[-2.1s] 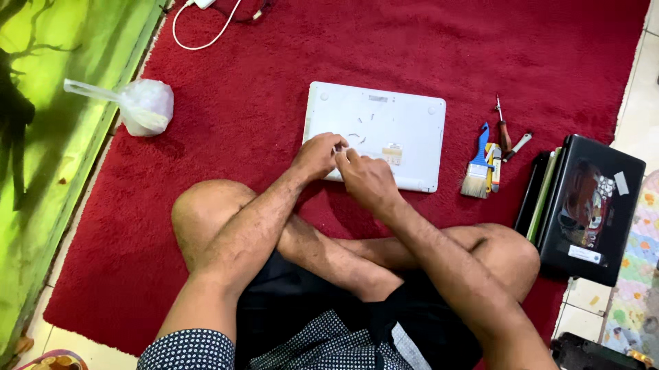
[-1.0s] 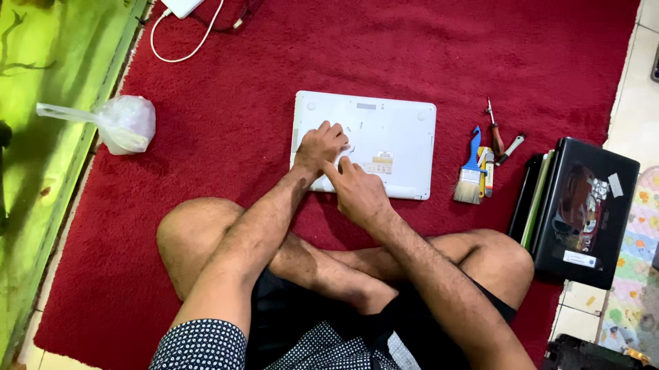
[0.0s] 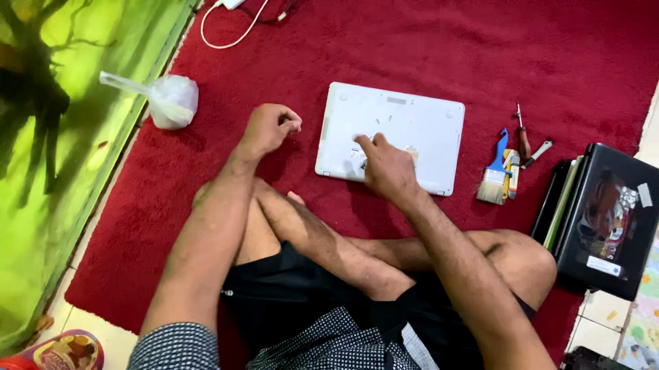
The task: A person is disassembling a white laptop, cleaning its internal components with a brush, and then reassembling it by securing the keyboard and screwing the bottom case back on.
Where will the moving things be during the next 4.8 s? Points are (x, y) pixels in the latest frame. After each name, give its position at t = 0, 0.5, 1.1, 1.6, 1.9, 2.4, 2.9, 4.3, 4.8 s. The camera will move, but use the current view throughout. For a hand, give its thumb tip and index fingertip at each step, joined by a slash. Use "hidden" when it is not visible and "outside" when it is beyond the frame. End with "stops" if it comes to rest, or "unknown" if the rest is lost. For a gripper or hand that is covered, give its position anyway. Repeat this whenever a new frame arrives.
black and silver precision screwdriver: hidden (365, 166) (363, 166) (362, 165) (361, 165) (362, 167) (362, 166) (441, 170) (455, 156)
left hand: (300, 126)/(302, 123) (318, 136)/(319, 131) (319, 133)/(321, 131) (319, 134)/(321, 132) (318, 136)/(319, 134) (317, 137)/(320, 135) (317, 139)/(319, 137) (317, 148)/(316, 151) (357, 137)/(358, 134)
right hand: (370, 162)/(359, 143) (369, 166)/(365, 142) (360, 169)/(354, 143) (362, 166)/(348, 137) (366, 165)/(361, 153) (364, 165)/(361, 149) (368, 167)/(371, 157) (440, 183)/(441, 179) (451, 170)/(455, 157)

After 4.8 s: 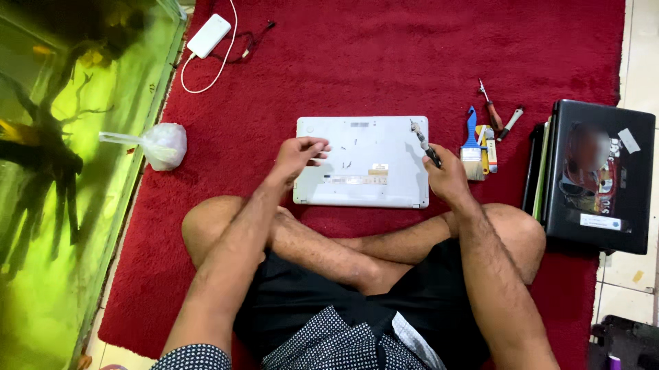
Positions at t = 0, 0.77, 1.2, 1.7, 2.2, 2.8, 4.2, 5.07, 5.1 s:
black and silver precision screwdriver: (425, 145) (405, 145) (404, 148) (404, 154) (412, 166) (444, 137) (407, 102) (381, 110) (381, 109)
small screw: hidden hidden (365, 149) (368, 159) (382, 181) (420, 151) hidden hidden hidden
left hand: (323, 145)/(326, 142) (355, 152)/(360, 153) (358, 149)/(364, 153) (368, 158)/(367, 159) (382, 179)/(380, 181) (422, 154)/(419, 152) (384, 122)/(394, 119) (366, 134)/(379, 122) (366, 134)/(379, 121)
right hand: (423, 158)/(426, 145) (410, 153)/(416, 144) (408, 149)/(411, 142) (408, 153)/(411, 148) (419, 167)/(418, 151) (446, 134)/(451, 129) (405, 101)/(408, 98) (383, 106)/(383, 105) (383, 107)/(383, 105)

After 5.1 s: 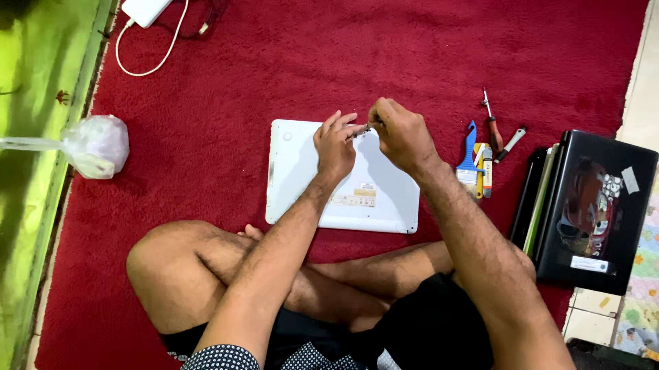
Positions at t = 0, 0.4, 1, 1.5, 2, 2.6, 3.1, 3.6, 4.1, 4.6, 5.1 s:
left hand: (350, 141)/(365, 128) (351, 143)/(364, 131) (372, 132)/(364, 126) (337, 151)/(335, 150) (346, 150)/(343, 146) (276, 135)/(273, 126) (287, 130)/(287, 120) (293, 133)/(293, 127) (295, 135)/(296, 129) (298, 138)/(298, 132) (299, 139)/(301, 134)
right hand: (374, 121)/(375, 122) (371, 125)/(375, 126) (372, 125)/(368, 112) (375, 118)/(369, 109) (369, 125)/(363, 105) (366, 120)/(369, 113) (367, 123)/(361, 108) (364, 129)/(351, 88) (369, 123)/(357, 93) (362, 118)/(362, 105) (366, 122)/(367, 110)

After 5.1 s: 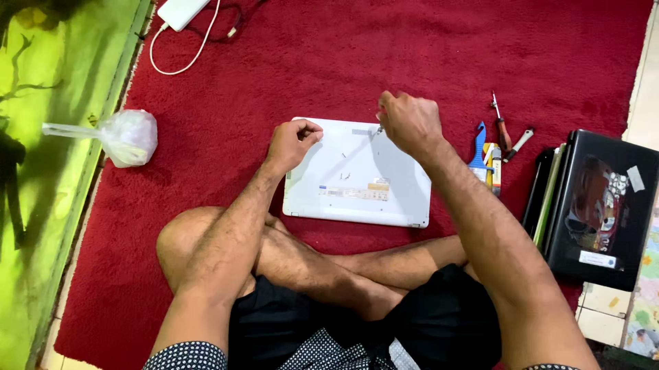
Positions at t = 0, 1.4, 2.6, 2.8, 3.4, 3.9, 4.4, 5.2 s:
black and silver precision screwdriver: (381, 127) (409, 125) (469, 118) (468, 132) (457, 152) (451, 152) (441, 155) (443, 155)
small screw: hidden hidden (435, 131) (435, 145) (431, 158) hidden hidden hidden
left hand: (320, 135)/(322, 131) (345, 145)/(346, 137) (431, 143)/(437, 130) (425, 154)/(434, 146) (419, 162)/(430, 158) (423, 166)/(434, 150) (438, 159)/(438, 151) (439, 160)/(435, 158)
right hand: (384, 118)/(386, 108) (400, 127)/(410, 113) (462, 122)/(475, 113) (457, 137)/(468, 127) (449, 154)/(456, 147) (446, 158)/(450, 149) (449, 152)/(453, 146) (445, 151)/(452, 144)

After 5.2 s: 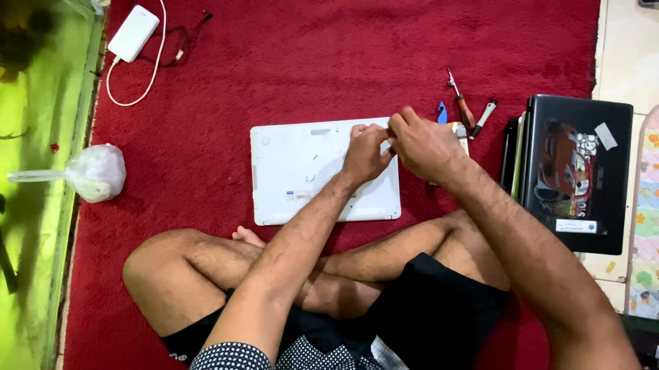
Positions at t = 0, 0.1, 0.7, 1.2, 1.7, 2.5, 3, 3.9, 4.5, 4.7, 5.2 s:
black and silver precision screwdriver: (392, 144) (395, 148) (393, 144) (401, 141) (401, 141) (391, 146) (392, 147) (302, 145) (268, 146) (261, 148) (300, 112)
small screw: (314, 157) (314, 157) (314, 157) (314, 157) hidden hidden hidden hidden (247, 158) (247, 158) (285, 127)
left hand: (395, 149)/(391, 147) (398, 154)/(392, 143) (393, 150)/(393, 143) (301, 148)/(305, 143) (318, 158)/(316, 155) (232, 143)/(232, 127) (246, 166)/(245, 159) (248, 164)/(250, 160) (248, 160)/(250, 157) (248, 160)/(249, 158) (290, 132)/(289, 129)
right hand: (394, 139)/(400, 132) (404, 143)/(404, 133) (396, 145)/(396, 131) (409, 143)/(394, 118) (407, 141)/(398, 117) (397, 136)/(401, 136) (394, 139)/(394, 126) (309, 147)/(303, 138) (273, 146)/(268, 140) (263, 147)/(262, 142) (304, 113)/(301, 103)

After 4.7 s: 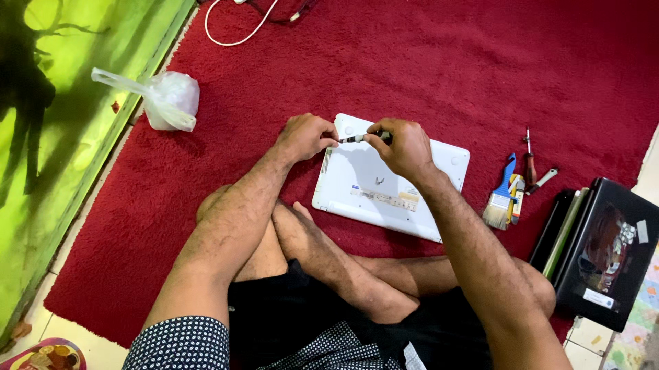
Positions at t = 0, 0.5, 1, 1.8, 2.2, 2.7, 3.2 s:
black and silver precision screwdriver: (367, 138) (412, 118) (408, 122) (398, 125) (396, 124) (401, 129) (398, 131)
small screw: (339, 141) (385, 126) hidden hidden hidden hidden hidden
left hand: (335, 142)/(336, 141) (384, 130)/(384, 127) (383, 135)/(392, 131) (400, 133)/(400, 128) (395, 135)/(396, 130) (377, 139)/(378, 135) (379, 186)/(379, 180)
right hand: (370, 137)/(369, 132) (415, 120)/(417, 110) (411, 124)/(415, 119) (409, 130)/(405, 113) (403, 126)/(402, 113) (405, 128)/(405, 112) (401, 132)/(397, 110)

